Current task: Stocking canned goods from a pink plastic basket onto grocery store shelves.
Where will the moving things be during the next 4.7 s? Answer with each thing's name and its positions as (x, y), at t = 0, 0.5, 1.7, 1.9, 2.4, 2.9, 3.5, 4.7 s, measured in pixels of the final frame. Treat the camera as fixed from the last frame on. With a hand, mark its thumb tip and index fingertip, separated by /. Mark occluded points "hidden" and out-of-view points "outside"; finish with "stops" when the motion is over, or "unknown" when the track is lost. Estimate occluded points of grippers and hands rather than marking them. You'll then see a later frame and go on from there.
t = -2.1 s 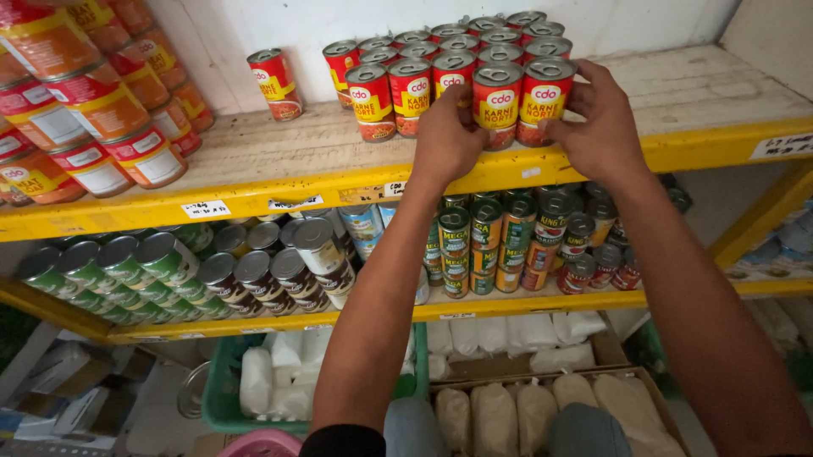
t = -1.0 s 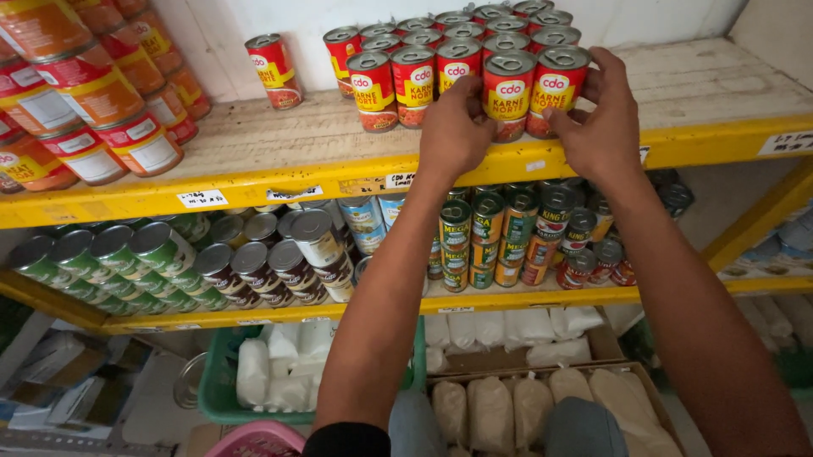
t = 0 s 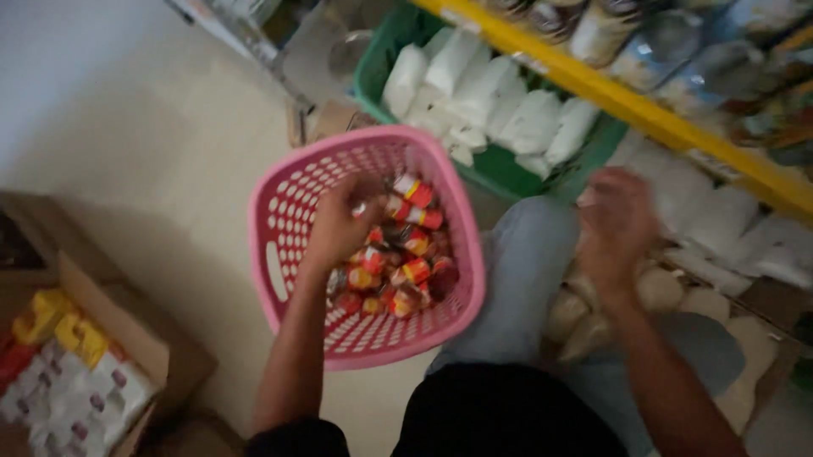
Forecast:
red and yellow Karne Norte can: hidden hidden (399, 244) (410, 231) (555, 176) outside hidden hidden
left hand: (387, 202)/(381, 186) (378, 276)/(362, 253) (379, 231)/(382, 221) (375, 211)/(383, 201) (529, 188)/(530, 171) outside unknown
right hand: (592, 197)/(601, 181) (403, 276)/(408, 256) (407, 254)/(410, 241) (423, 242)/(419, 225) (563, 208)/(572, 178) outside unknown

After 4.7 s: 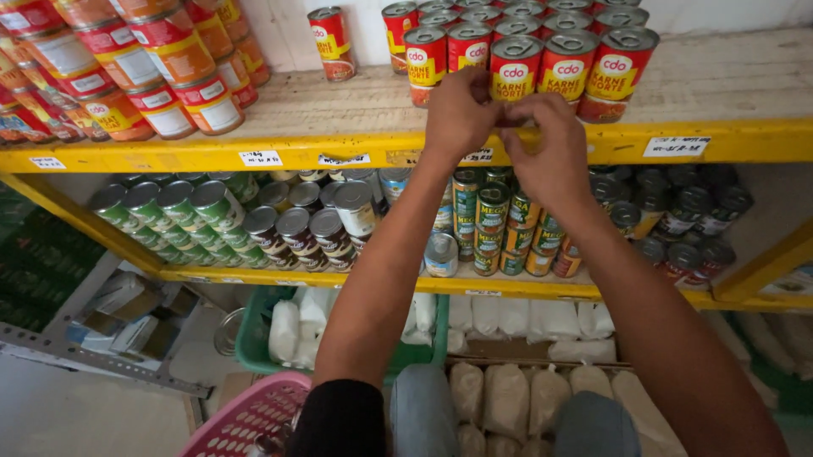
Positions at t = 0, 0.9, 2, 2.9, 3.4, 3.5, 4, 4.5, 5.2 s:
red and yellow Karne Norte can: (513, 76) hidden hidden hidden hidden hidden (534, 68) stops
red and yellow Karne Norte can: hidden hidden hidden outside (341, 410) (359, 401) (433, 321) (496, 211) (483, 64)
left hand: (505, 103)/(492, 80) (273, 302)/(263, 294) outside outside (336, 415)/(325, 381) (353, 414)/(335, 366) (404, 333)/(405, 283) (511, 249)/(487, 213) (480, 90)/(459, 56)
right hand: (505, 135)/(513, 116) (424, 295)/(429, 278) outside outside (346, 444)/(353, 393) (358, 432)/(368, 379) (445, 357)/(469, 313) (505, 258)/(543, 230) (484, 146)/(494, 91)

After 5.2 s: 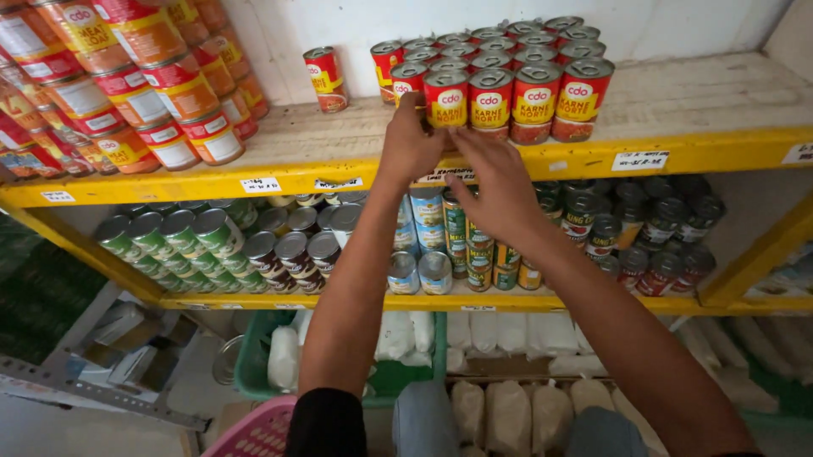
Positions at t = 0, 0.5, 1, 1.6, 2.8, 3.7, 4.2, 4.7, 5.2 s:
red and yellow Karne Norte can: (325, 80) (325, 80) (325, 80) (325, 80) (347, 97) (397, 105) (340, 78) (342, 66) hidden
left hand: (446, 128)/(426, 98) (451, 133)/(428, 97) (452, 132)/(434, 97) (365, 81)/(355, 71) (359, 112)/(337, 79) (407, 129)/(383, 81) (354, 94)/(321, 68) (368, 93)/(351, 82) outside
right hand: (448, 179)/(454, 131) (445, 192)/(454, 142) (444, 194)/(455, 146) (443, 195)/(454, 149) (424, 180)/(446, 141) (430, 180)/(445, 144) (431, 176)/(449, 143) (434, 179)/(454, 147) (459, 256)/(464, 235)

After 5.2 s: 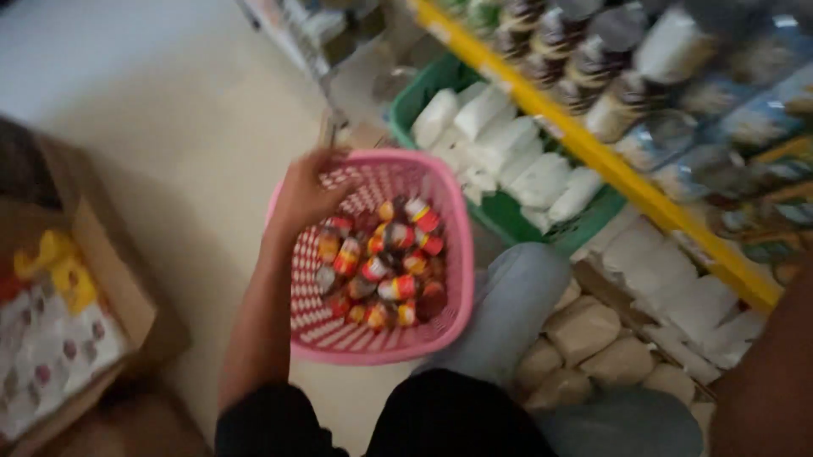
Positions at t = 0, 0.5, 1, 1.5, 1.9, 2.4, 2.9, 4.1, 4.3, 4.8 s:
red and yellow Karne Norte can: hidden hidden hidden (409, 259) (430, 222) (529, 207) (758, 134) outside outside hidden
left hand: (358, 186)/(345, 156) (375, 273)/(372, 266) (410, 290)/(409, 284) (408, 268)/(406, 251) (422, 240)/(428, 210) (503, 209)/(522, 172) (740, 179)/(736, 116) outside outside (456, 35)/outside
right hand: (736, 188)/(778, 169) (430, 252)/(432, 237) (417, 301)/(416, 301) (408, 261)/(412, 245) (425, 238)/(439, 207) (520, 245)/(555, 208) (695, 191)/(788, 188) outside outside outside

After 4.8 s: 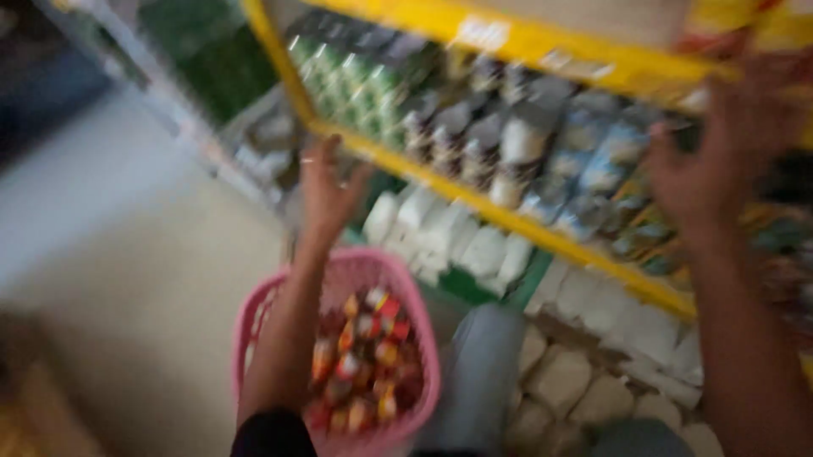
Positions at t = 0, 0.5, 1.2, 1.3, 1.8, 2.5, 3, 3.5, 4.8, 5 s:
red and yellow can with rusty end: hidden hidden (376, 374) (378, 368) (425, 319) (392, 338) hidden hidden hidden hidden
red and yellow Karne Norte can: hidden hidden hidden hidden hidden hidden hidden (392, 352) (509, 264) (586, 262)
left hand: (364, 167)/(337, 135) (299, 318)/(281, 300) (385, 378)/(373, 362) (388, 372)/(378, 352) (406, 331)/(430, 309) (398, 333)/(403, 324) (377, 338)/(364, 327) (389, 345)/(395, 325) (482, 281)/(501, 224) (561, 272)/(563, 238)
right hand: (666, 132)/(713, 83) (408, 304)/(414, 273) (385, 398)/(388, 365) (381, 393)/(386, 352) (419, 340)/(432, 303) (440, 362)/(441, 326) (422, 392)/(421, 367) (429, 383)/(429, 364) (524, 301)/(545, 255) (616, 293)/(635, 239)

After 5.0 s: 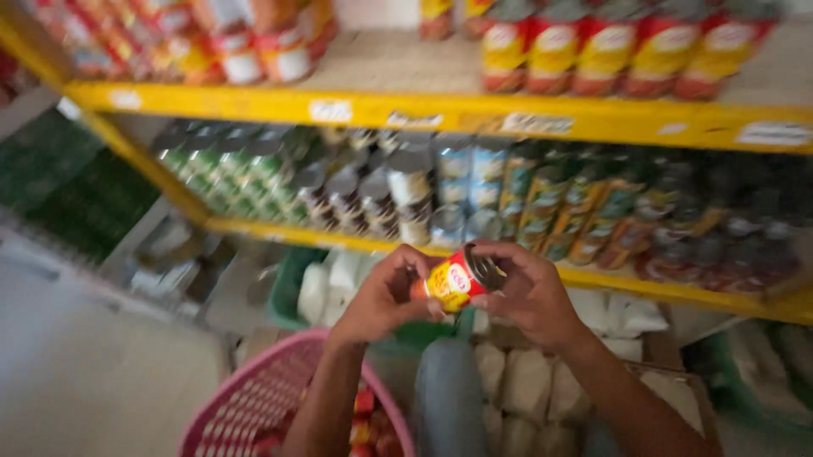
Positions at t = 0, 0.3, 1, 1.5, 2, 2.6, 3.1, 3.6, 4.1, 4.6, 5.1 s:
red and yellow Karne Norte can: (456, 281) (580, 202) outside outside outside outside outside outside outside outside hidden
left hand: (431, 300)/(425, 270) (555, 252)/(560, 179) outside outside outside outside unknown
right hand: (479, 301)/(477, 252) (601, 231)/(596, 146) outside outside outside outside outside outside outside outside outside/(689, 1)

